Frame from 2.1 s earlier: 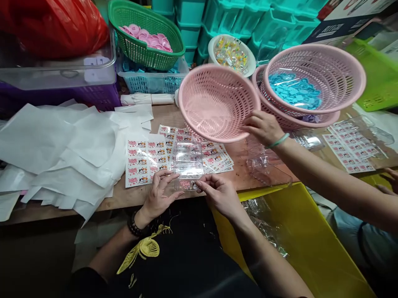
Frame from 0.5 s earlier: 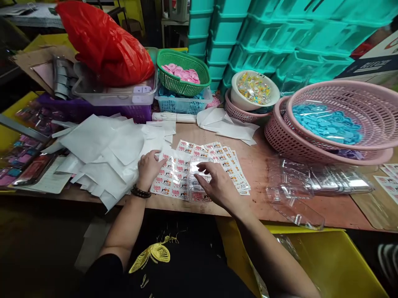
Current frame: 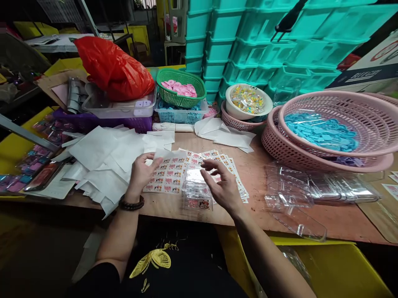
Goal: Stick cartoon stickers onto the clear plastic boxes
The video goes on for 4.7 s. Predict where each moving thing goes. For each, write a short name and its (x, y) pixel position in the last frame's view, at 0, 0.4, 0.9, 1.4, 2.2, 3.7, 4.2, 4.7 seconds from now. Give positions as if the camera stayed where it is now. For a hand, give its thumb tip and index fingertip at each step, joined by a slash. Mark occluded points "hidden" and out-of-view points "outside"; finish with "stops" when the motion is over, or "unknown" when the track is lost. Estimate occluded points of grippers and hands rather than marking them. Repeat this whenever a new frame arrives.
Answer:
cartoon sticker sheet: (167, 172) (166, 178) (181, 202) (186, 226) (188, 225) (189, 224) (191, 218) (194, 221)
left hand: (161, 157)/(156, 160) (141, 166)/(132, 171) (185, 208)/(176, 184) (188, 211)/(186, 209) (177, 209)/(176, 211) (183, 209)/(181, 212) (184, 214)/(187, 208) (191, 212)/(191, 211)
right hand: (201, 170)/(200, 160) (185, 160)/(183, 140) (196, 202)/(198, 205) (203, 209)/(205, 208) (205, 187)/(213, 191) (199, 186)/(202, 184) (194, 214)/(195, 215) (199, 210)/(196, 210)

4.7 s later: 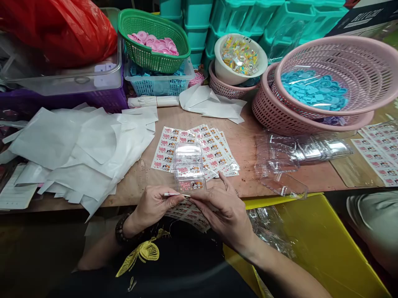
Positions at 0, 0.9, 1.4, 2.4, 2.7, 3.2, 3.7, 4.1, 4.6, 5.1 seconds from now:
cartoon sticker sheet: (188, 209) (191, 190) (193, 191) (199, 196) (198, 197) (190, 183) (191, 194) (191, 195) (183, 198) (177, 195)
small clear plastic box: (188, 151) (188, 151) (188, 151) (188, 152) (188, 142) (181, 128) stops
left hand: (184, 199)/(185, 197) (181, 183)/(181, 182) (183, 183)/(182, 183) (190, 190)/(192, 189) (190, 190)/(191, 190) (186, 179)/(189, 180) (189, 179)/(183, 181) (192, 187)/(187, 186) (179, 194)/(179, 196) (174, 189)/(167, 195)
right hand: (193, 197)/(190, 197) (194, 142)/(203, 145) (184, 144)/(193, 148) (185, 150)/(190, 145) (184, 140)/(194, 136) (191, 176)/(191, 167) (192, 182)/(197, 184) (196, 183)/(190, 185) (197, 194)/(190, 197) (189, 188)/(180, 186)

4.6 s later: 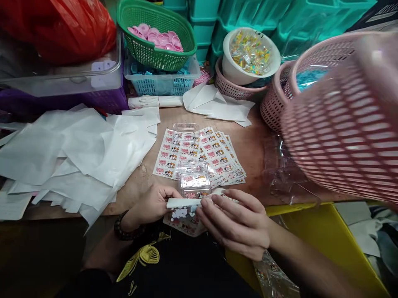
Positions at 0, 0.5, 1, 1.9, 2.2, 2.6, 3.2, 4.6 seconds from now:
cartoon sticker sheet: (188, 214) (182, 213) (180, 205) (198, 211) (198, 212) (198, 212) (198, 212) (164, 161)
clear plastic box with stickers: (195, 178) (195, 178) (195, 178) (196, 185) (196, 186) (196, 186) (196, 186) (198, 181)
left hand: (183, 207)/(183, 209) (178, 204)/(171, 211) (177, 198)/(166, 207) (185, 208)/(187, 207) (184, 209)/(187, 209) (185, 209)/(190, 207) (186, 209)/(188, 209) (168, 152)/(175, 145)
right hand: (205, 213)/(196, 214) (197, 209)/(187, 205) (197, 190)/(191, 191) (195, 159)/(200, 167) (195, 160)/(200, 168) (194, 159)/(203, 167) (195, 159)/(205, 166) (215, 185)/(206, 162)

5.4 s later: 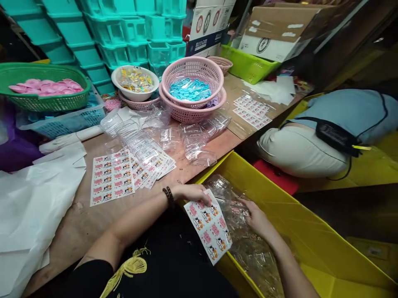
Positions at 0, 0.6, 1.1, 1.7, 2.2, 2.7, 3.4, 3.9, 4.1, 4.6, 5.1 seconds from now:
cartoon sticker sheet: (208, 226) (192, 169) (202, 128) (209, 134) (100, 169) (84, 186) (97, 198) (110, 206) (108, 220) (113, 222) (113, 223)
bunch of clear plastic boxes: (199, 155) (201, 153) (194, 150) (198, 159) (118, 194) (105, 180) (104, 175) stops
left hand: (210, 206)/(209, 207) (182, 152)/(190, 138) (196, 118)/(198, 119) (200, 122)/(199, 124) (81, 166)/(92, 160) (57, 183)/(65, 158) (84, 221)/(88, 187) (102, 207)/(107, 204) (106, 220)/(116, 209) (96, 232)/(103, 228) (98, 231)/(104, 229)
right hand: (246, 213)/(236, 198) (206, 154)/(204, 147) (197, 150)/(197, 137) (213, 155)/(206, 148) (128, 186)/(119, 176) (122, 183)/(116, 166) (110, 191)/(103, 179) (111, 196)/(113, 193) (117, 198)/(110, 200) (98, 191)/(113, 190) (92, 197)/(107, 196)

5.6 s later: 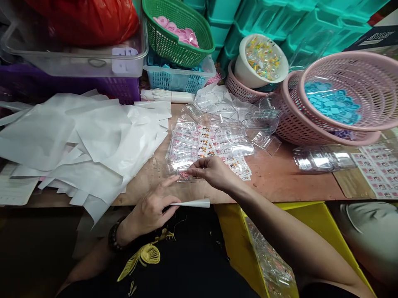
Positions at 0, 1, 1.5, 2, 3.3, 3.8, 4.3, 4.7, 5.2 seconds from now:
cartoon sticker sheet: (190, 204) (193, 204) (192, 209) (195, 216) (191, 205) (194, 219) (192, 195) (190, 191) (194, 189)
left hand: (175, 203)/(180, 203) (177, 202)/(181, 203) (177, 206)/(179, 208) (177, 210)/(179, 213) (188, 197)/(185, 195) (189, 205)/(180, 204) (177, 189)/(179, 192) (175, 186)/(177, 189) (182, 184)/(180, 187)
right hand: (181, 170)/(192, 176) (202, 179)/(198, 164) unknown

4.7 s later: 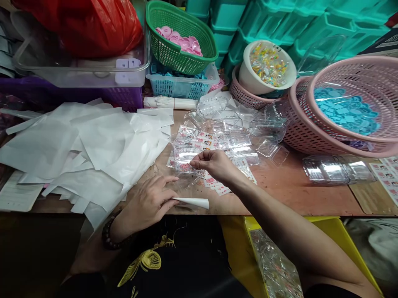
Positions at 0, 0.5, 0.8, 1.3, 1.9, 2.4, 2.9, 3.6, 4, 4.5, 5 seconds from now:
cartoon sticker sheet: (190, 203) (194, 200) (190, 198) (183, 203) (177, 146) (173, 148) (173, 172) (172, 174) (168, 184) (179, 211) (190, 216)
bunch of clear plastic boxes: (185, 156) (185, 156) (185, 156) (186, 156) (202, 158) (191, 169) (191, 166) (192, 174) (190, 168) stops
left hand: (174, 197)/(176, 200) (182, 195)/(179, 198) (180, 194)/(176, 198) (176, 192)/(177, 193) (169, 137)/(170, 134) (165, 140)/(166, 133) (166, 162)/(174, 157) (164, 163)/(168, 163) (161, 172)/(169, 167) (170, 205)/(164, 208) (183, 209)/(178, 204)
right hand: (183, 162)/(194, 165) (188, 162)/(193, 166) (201, 159)/(209, 154) (196, 166)/(199, 165) (198, 173)/(212, 149) (184, 200)/(174, 184) (204, 173)/(191, 168) (202, 182)/(192, 170) (204, 185)/(191, 170) (218, 193)/(209, 182) (204, 216)/(209, 216)

